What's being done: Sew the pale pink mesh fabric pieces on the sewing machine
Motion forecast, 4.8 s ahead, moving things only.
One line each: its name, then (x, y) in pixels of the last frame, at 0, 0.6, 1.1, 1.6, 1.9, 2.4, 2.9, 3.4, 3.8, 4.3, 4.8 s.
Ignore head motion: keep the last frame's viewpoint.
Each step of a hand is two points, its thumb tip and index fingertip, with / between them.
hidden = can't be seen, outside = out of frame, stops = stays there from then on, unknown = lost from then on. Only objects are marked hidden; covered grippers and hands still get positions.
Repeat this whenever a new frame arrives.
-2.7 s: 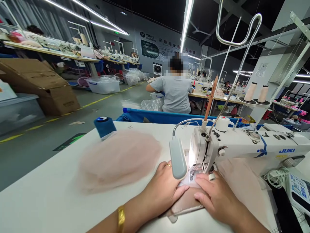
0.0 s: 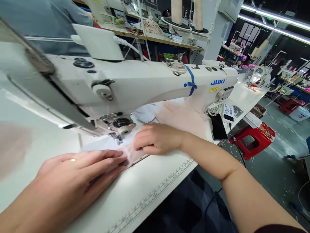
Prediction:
pale pink mesh fabric piece: (130, 150) (130, 156) (125, 159) (122, 157) (116, 160) (117, 162) (120, 161) (120, 158) (118, 158) (116, 152) (113, 151)
left hand: (116, 168)/(125, 163) (122, 167)/(129, 168) (107, 170)/(120, 173) (124, 164)/(121, 168) (119, 162)/(112, 168) (92, 177)/(108, 185) (104, 181)/(122, 183) (98, 172)/(117, 176) (96, 173)/(115, 176) (94, 161)/(117, 160) (97, 162)/(106, 149)
right hand: (156, 158)/(162, 148) (147, 146)/(139, 157) (133, 175)/(135, 160) (124, 157)/(134, 161) (120, 159)/(129, 164) (127, 173)/(134, 171) (133, 168)/(142, 166) (134, 160)/(133, 163) (133, 163)/(133, 167) (135, 154)/(128, 156) (134, 155)/(122, 156)

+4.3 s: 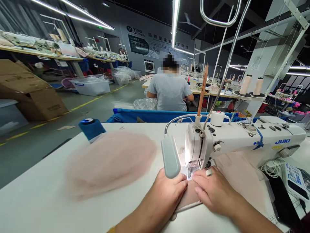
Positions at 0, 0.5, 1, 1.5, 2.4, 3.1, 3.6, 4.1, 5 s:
pale pink mesh fabric piece: (190, 180) (188, 178) (173, 204) (186, 200) (188, 199) (190, 198) (190, 201) (197, 219) (195, 207)
left hand: (182, 184)/(189, 189) (180, 184)/(186, 174) (165, 185)/(166, 180) (173, 186)/(174, 196) (178, 191)/(185, 195) (178, 193)/(188, 192) (177, 192)/(185, 199) unknown
right hand: (199, 189)/(194, 187) (198, 189)/(192, 185) (186, 222)/(176, 228) (186, 208)/(190, 189) (192, 196)/(191, 202) (195, 192)/(193, 196) (196, 193)/(194, 199) (199, 211)/(204, 213) (196, 190)/(196, 194)

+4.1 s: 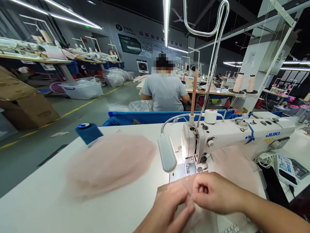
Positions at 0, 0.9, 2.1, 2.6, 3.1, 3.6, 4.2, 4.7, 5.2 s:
pale pink mesh fabric piece: (195, 208) (194, 199) (188, 191) (196, 182) (192, 192) (189, 189) (188, 188) (188, 183) (185, 183)
right hand: (197, 201)/(201, 203) (194, 184)/(194, 188) (188, 207)/(197, 199) (198, 169)/(199, 179) (190, 215)/(198, 199) (192, 202)/(199, 193) (190, 196)/(195, 191) (190, 190)/(193, 183) (193, 192)/(190, 188)

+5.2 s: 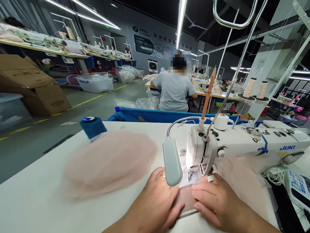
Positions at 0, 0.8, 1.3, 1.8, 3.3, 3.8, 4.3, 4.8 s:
pale pink mesh fabric piece: (187, 193) (190, 195) (190, 192) (190, 187) hidden (122, 157) hidden hidden
pale pink mesh fabric piece: hidden hidden hidden hidden (233, 186) (192, 232) outside (201, 220)
left hand: (176, 196)/(174, 201) (179, 212)/(184, 219) (183, 203)/(184, 215) (182, 193)/(186, 204) unknown
right hand: (195, 205)/(192, 200) (202, 205)/(200, 210) (200, 200)/(195, 202) (201, 193)/(194, 194) (220, 220)/(219, 218) outside (204, 214)/(207, 217) (209, 211)/(208, 204)

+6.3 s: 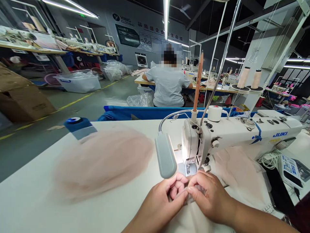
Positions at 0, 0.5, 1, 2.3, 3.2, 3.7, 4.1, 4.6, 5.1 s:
pale pink mesh fabric piece: (190, 210) (189, 210) (190, 209) (193, 198) (189, 195) (192, 175) (191, 179) (193, 195) (190, 194)
left hand: (187, 190)/(183, 192) (187, 190)/(175, 200) (187, 187)/(180, 198) (182, 184)/(189, 181) (176, 197)/(181, 200) (185, 181)/(188, 187) (187, 180)/(184, 196) (184, 198)/(189, 205) (179, 190)/(185, 195)
right hand: (190, 188)/(192, 195) (192, 188)/(193, 194) (192, 186)/(193, 191) (197, 175)/(192, 180) (196, 191)/(195, 197) (201, 172)/(202, 178) (201, 172)/(202, 182) (195, 213)/(206, 208) (193, 203)/(198, 196)

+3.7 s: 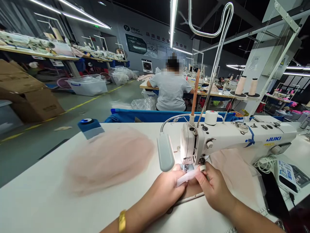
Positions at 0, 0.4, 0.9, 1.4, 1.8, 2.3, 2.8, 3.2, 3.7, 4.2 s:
pale pink mesh fabric piece: (189, 176) (188, 179) (189, 195) (186, 194) (185, 186) (187, 192) (186, 189) (185, 184) (185, 180) (183, 174)
left hand: (182, 182)/(184, 188) (184, 181)/(180, 196) (180, 198)/(184, 206) (176, 190)/(181, 196) (178, 181)/(186, 185) (174, 195)/(184, 202) (176, 191)/(183, 197) (177, 181)/(184, 186) (175, 176)/(182, 178) (177, 180)/(182, 169)
right hand: (197, 172)/(198, 179) (197, 172)/(198, 182) (190, 213)/(200, 208) (189, 204)/(194, 197) (194, 182)/(189, 187) (194, 197)/(194, 201) (196, 193)/(192, 197) (198, 186)/(193, 190) (196, 181)/(189, 178) (197, 179)/(188, 175)

